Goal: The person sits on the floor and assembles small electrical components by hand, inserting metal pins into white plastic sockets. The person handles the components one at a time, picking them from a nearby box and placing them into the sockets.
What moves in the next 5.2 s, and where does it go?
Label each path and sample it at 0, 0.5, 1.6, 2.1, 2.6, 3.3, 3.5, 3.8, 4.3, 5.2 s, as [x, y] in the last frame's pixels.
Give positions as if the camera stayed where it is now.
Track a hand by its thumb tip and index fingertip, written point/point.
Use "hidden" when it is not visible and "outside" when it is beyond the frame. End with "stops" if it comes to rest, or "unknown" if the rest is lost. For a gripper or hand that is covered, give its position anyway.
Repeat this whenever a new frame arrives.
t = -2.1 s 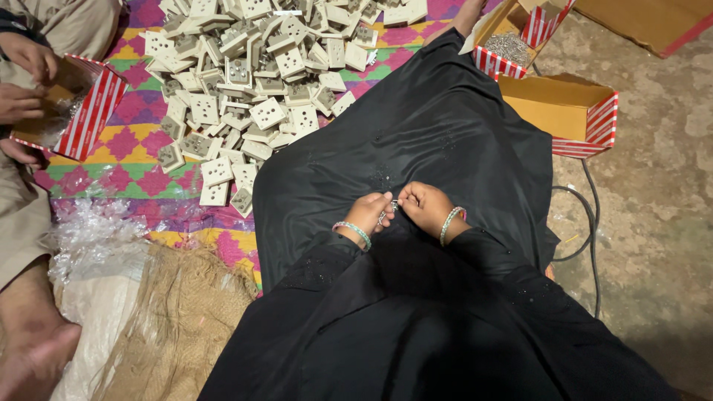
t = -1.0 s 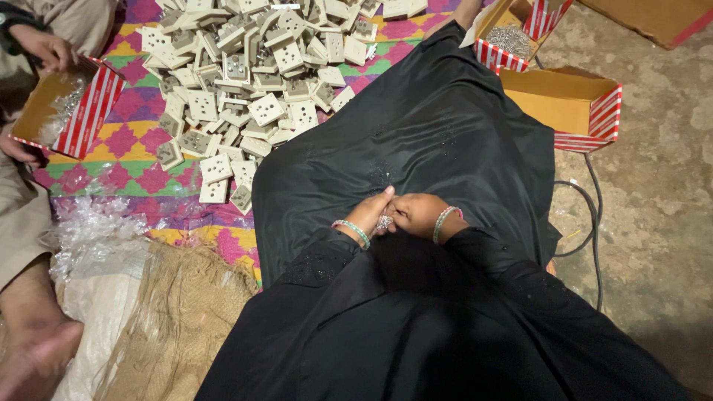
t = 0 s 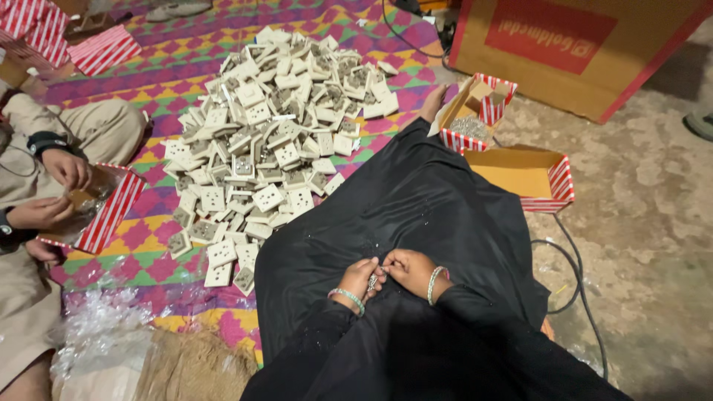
bunch of small metal screws: [372, 282] [373, 282] [373, 282] [376, 282] [377, 278] [378, 271] [383, 275] hidden hidden [377, 262]
small handful of metal terminal pins: hidden hidden hidden hidden hidden [420, 247] [437, 222] [488, 177] hidden hidden
left hand: [375, 259]/[379, 271] [377, 262]/[381, 273] [375, 258]/[380, 271] [375, 265]/[383, 270] [384, 270]/[385, 274] [387, 250]/[388, 259] [392, 250]/[393, 257] [395, 257]/[395, 266] [397, 263]/[398, 273] [372, 236]/[385, 251]
right hand: [387, 268]/[387, 266] [387, 269]/[388, 270] [388, 269]/[389, 268] [392, 268]/[393, 268] [391, 269]/[392, 270] [427, 237]/[420, 235] [453, 207]/[438, 208] [507, 158]/[492, 162] [508, 111]/[498, 120] [418, 245]/[411, 235]

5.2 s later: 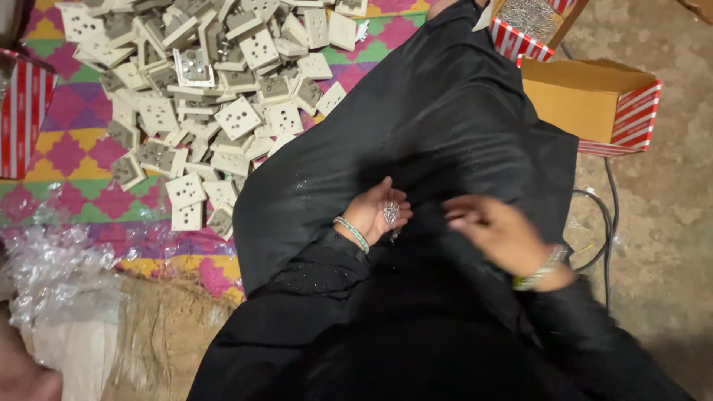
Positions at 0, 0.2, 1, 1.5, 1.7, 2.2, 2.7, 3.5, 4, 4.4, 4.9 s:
bunch of small metal screws: [391, 212] [390, 209] [393, 233] [393, 225] [393, 221] [392, 222] [390, 226] [385, 229] [385, 228] [385, 224] [373, 208]
left hand: [387, 178]/[402, 196] [380, 176]/[401, 193] [403, 206]/[406, 207] [402, 200]/[404, 205] [399, 200]/[404, 208] [398, 199]/[403, 209] [399, 200]/[402, 210] [396, 202]/[400, 214] [391, 204]/[396, 207] [388, 196]/[392, 204] [371, 183]/[383, 189]
right hand: [454, 222]/[446, 204] [398, 236]/[395, 222] [410, 208]/[409, 204] [414, 205]/[414, 201] [413, 210]/[410, 204] [415, 212]/[411, 207] [412, 209]/[411, 204] [412, 208]/[412, 204] [409, 211]/[410, 206] [417, 197]/[413, 194] [396, 234]/[392, 232]

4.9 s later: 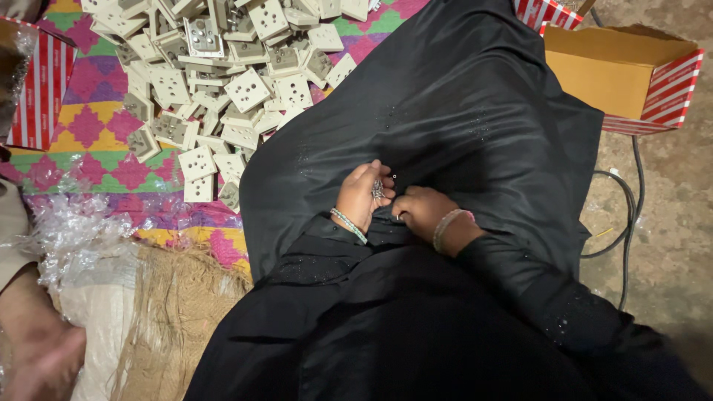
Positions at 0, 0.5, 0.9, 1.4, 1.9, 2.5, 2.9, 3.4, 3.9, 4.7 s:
bunch of small metal screws: [378, 189] [398, 207] [398, 208] [393, 206] [391, 201] [396, 199] [399, 199] stops
left hand: [376, 163]/[388, 170] [391, 175]/[394, 180] [403, 191]/[405, 192] [391, 190]/[396, 190] [393, 180]/[399, 186] [397, 180]/[399, 185] [399, 177]/[402, 185] [401, 174]/[405, 182] stops
right hand: [401, 215]/[397, 213] [405, 200]/[406, 194] [407, 193]/[407, 191] [404, 188]/[404, 191] [416, 187]/[415, 183] [421, 186]/[422, 183] [421, 188]/[423, 186] stops

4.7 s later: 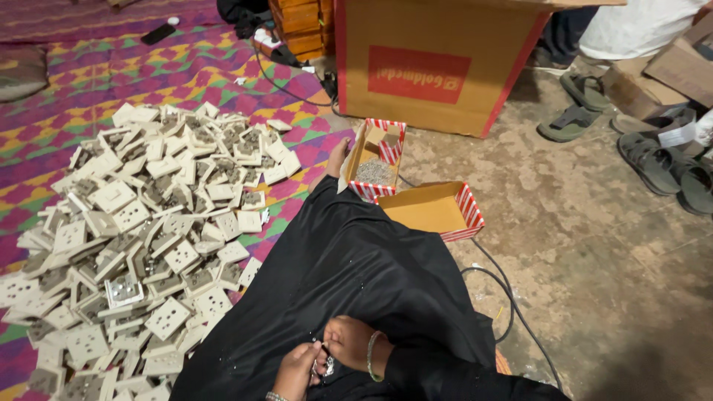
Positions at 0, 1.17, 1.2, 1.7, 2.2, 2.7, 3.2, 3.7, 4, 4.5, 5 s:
bunch of small metal screws: [321, 365] [311, 372] [310, 371] [312, 375] [311, 376] [317, 378] stops
left hand: [317, 344]/[324, 352] [304, 342]/[317, 349] [302, 342]/[317, 348] [304, 344]/[321, 350] [310, 351]/[320, 353] [313, 353]/[319, 357] [315, 356]/[321, 362] [315, 354]/[319, 358] [315, 356]/[319, 360] [307, 350]/[317, 360] [313, 352]/[322, 364]
right hand: [330, 345]/[330, 344] [334, 337]/[330, 333] [335, 337]/[330, 333] [317, 371]/[319, 364] [319, 360]/[324, 356] [321, 361]/[321, 355] [322, 361]/[323, 357] stops

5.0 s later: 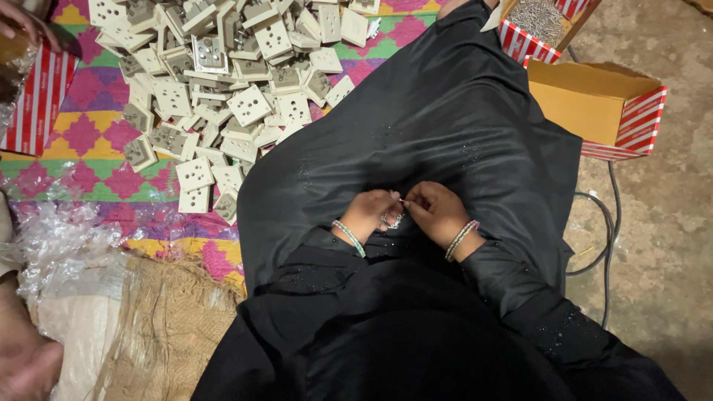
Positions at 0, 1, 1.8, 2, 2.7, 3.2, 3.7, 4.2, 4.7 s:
left hand: [396, 193]/[400, 207] [388, 186]/[400, 197] [397, 199]/[400, 205] [398, 201]/[401, 204] [410, 194]/[412, 199] [415, 193]/[415, 203] [403, 191]/[407, 208] [404, 199]/[404, 208] [399, 188]/[411, 200]

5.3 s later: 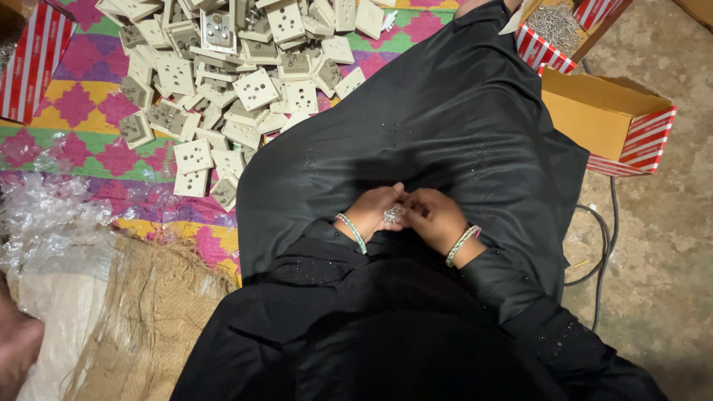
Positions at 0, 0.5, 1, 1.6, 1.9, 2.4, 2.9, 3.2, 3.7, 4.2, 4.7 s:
left hand: [399, 186]/[409, 200] [405, 202]/[406, 206] [402, 196]/[404, 204] [403, 198]/[403, 204] [399, 189]/[403, 203] [400, 192]/[401, 207] [404, 197]/[403, 206] [399, 186]/[398, 200] [398, 182]/[411, 193] [401, 196]/[408, 204] [393, 198]/[398, 200]
right hand: [402, 212]/[407, 209] [412, 204]/[412, 200] [412, 205]/[412, 202] [411, 206]/[413, 203] [412, 206]/[413, 203] [413, 202]/[416, 199] [411, 205]/[415, 203] [419, 199]/[418, 194] [404, 215]/[399, 205] [408, 202]/[409, 198] [407, 206]/[405, 198]

